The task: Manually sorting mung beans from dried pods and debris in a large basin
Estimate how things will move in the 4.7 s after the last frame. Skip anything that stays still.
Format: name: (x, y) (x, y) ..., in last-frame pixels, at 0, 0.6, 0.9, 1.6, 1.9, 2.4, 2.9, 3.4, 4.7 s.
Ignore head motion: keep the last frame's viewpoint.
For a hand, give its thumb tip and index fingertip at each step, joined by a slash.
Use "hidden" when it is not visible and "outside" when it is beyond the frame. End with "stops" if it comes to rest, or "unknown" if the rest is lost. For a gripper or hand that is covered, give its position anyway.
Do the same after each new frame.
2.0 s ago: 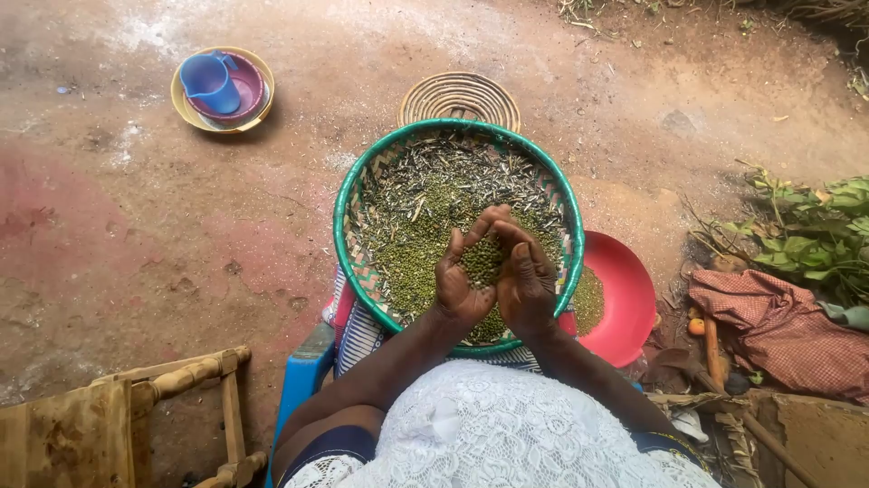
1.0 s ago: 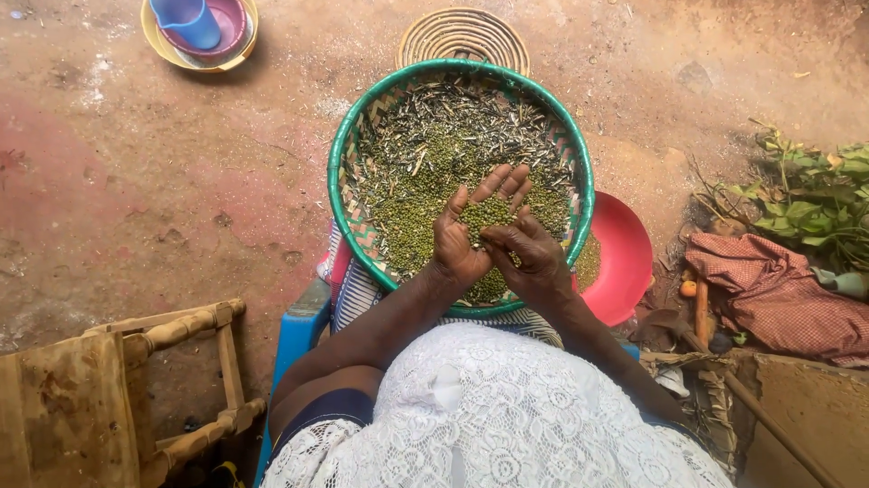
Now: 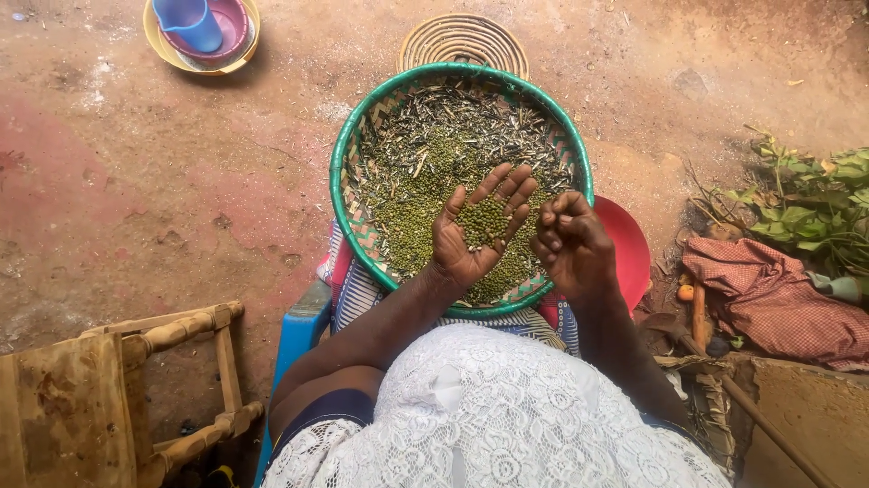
right hand: (561, 221)/(559, 208) (489, 241)/(480, 223) (488, 242)/(478, 231) (499, 241)/(494, 237) (488, 243)/(478, 234) stops

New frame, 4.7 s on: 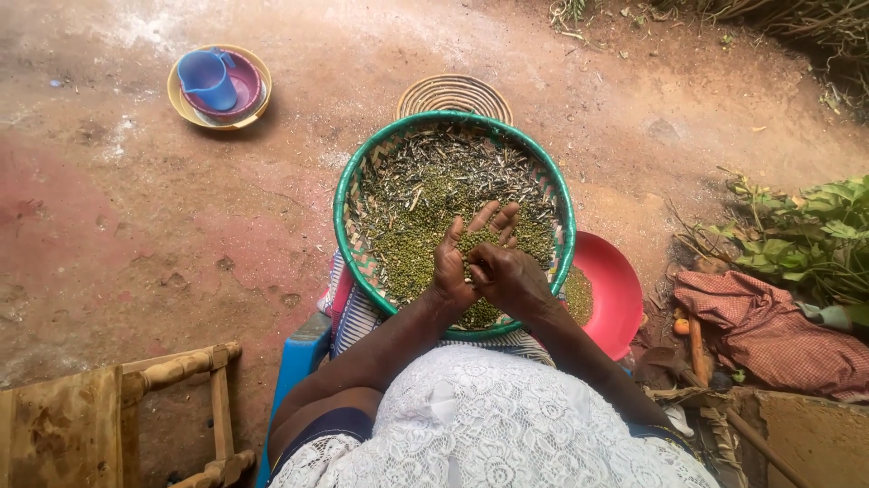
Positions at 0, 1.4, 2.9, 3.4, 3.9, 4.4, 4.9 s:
handful of green mung beans: (477, 243) (475, 246) (480, 256) (479, 261) stops
left hand: (457, 216)/(497, 200) (457, 217)/(498, 198) (462, 222)/(505, 207) (469, 225)/(513, 214) stops
right hand: (474, 267)/(471, 262) (475, 265)/(468, 261) (496, 245)/(490, 236) (492, 252)/(487, 245) stops

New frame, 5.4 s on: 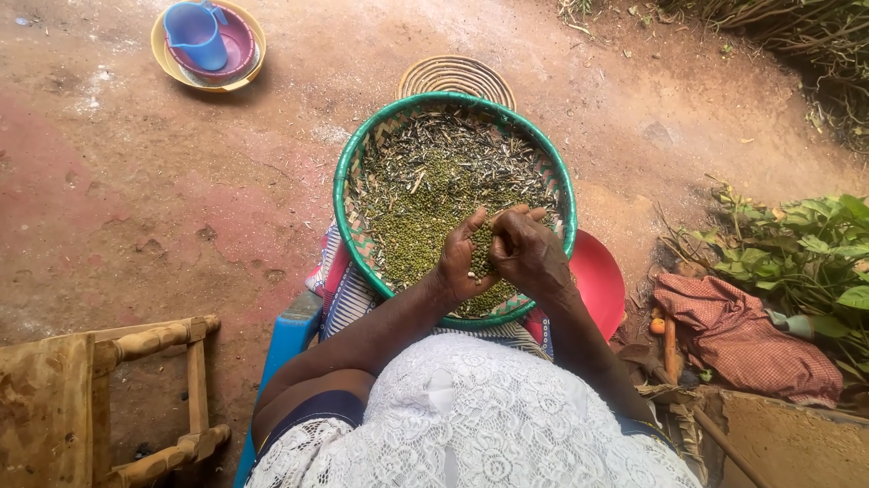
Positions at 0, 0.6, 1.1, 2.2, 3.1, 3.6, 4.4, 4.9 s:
left hand: (481, 204)/(528, 203) (463, 212)/(513, 206) (467, 212)/(517, 205) (468, 215)/(517, 212) (469, 216)/(516, 212) (476, 210)/(525, 209) (476, 206)/(525, 202) (465, 220)/(508, 215)
right hand: (495, 238)/(494, 235) (510, 235)/(507, 226) (510, 231)/(501, 225) (511, 236)/(510, 229) (507, 238)/(503, 232) (534, 238)/(526, 221) (495, 237)/(491, 230) (521, 226)/(514, 226)

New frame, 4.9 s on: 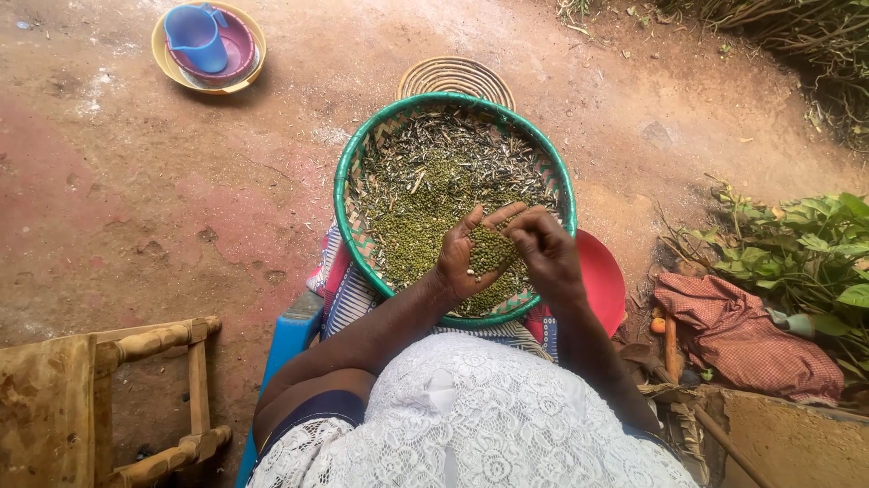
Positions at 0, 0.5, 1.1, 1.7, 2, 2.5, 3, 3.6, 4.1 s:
handful of green mung beans: (490, 249) (483, 243) (476, 232) (497, 250) (502, 246) (524, 240) stops
left hand: (465, 222)/(508, 217) (463, 202)/(510, 199) (445, 198)/(485, 183) (462, 229)/(512, 186) (486, 210)/(498, 194) (517, 251)/(522, 245) (500, 257)/(502, 254) (511, 243)/(506, 244) (498, 260)/(509, 256)

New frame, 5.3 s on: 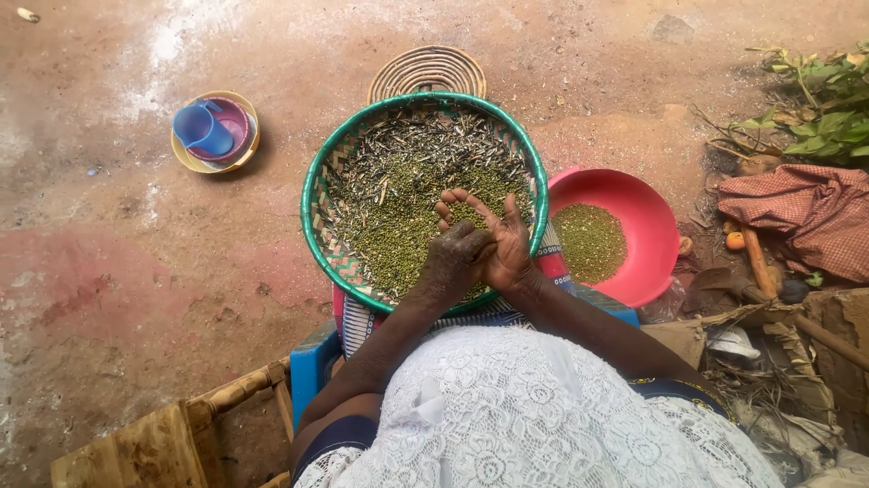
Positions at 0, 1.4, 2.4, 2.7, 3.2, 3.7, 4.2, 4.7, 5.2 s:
handful of green mung beans: (468, 217) (469, 210) (428, 233) (426, 231) (463, 232) (635, 205) hidden hidden hidden
left hand: (495, 241)/(494, 240) (402, 201)/(430, 183) (394, 207)/(419, 176) (391, 211)/(424, 187) (389, 215)/(429, 179) (381, 200)/(402, 186) (363, 197)/(384, 184) (350, 196)/(373, 187) (349, 198)/(372, 189)
right hand: (512, 192)/(456, 188) (523, 182)/(461, 169) (469, 220)/(444, 161) (469, 202)/(445, 191) (479, 208)/(458, 205) (664, 191)/(636, 181) (570, 196)/(579, 173) (416, 268)/(412, 259) (433, 279)/(433, 273)

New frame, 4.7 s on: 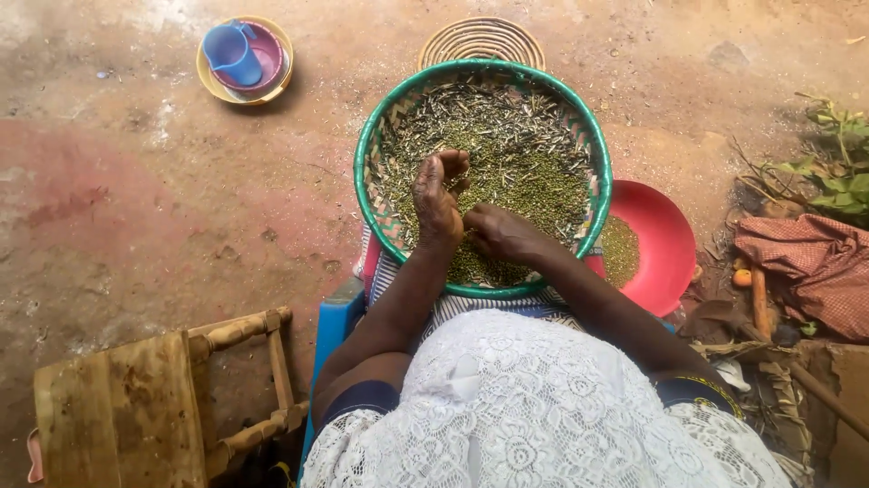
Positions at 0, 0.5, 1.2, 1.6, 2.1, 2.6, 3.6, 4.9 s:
handful of green mung beans: hidden hidden (538, 186) (520, 179) (497, 190) (496, 199) (512, 188) (499, 201)
left hand: (431, 157)/(455, 152) (430, 158)/(454, 154) (466, 168)/(496, 157) (469, 173)/(501, 149) (467, 169)/(499, 144) (457, 183)/(494, 142) (463, 175)/(498, 148) (471, 174)/(514, 150)
right hand: (471, 245)/(469, 235) (486, 259)/(486, 253) (574, 166)/(540, 154) (605, 168)/(540, 130) (576, 177)/(547, 136) (534, 179)/(507, 161) (598, 172)/(545, 129) (493, 231)/(489, 224)

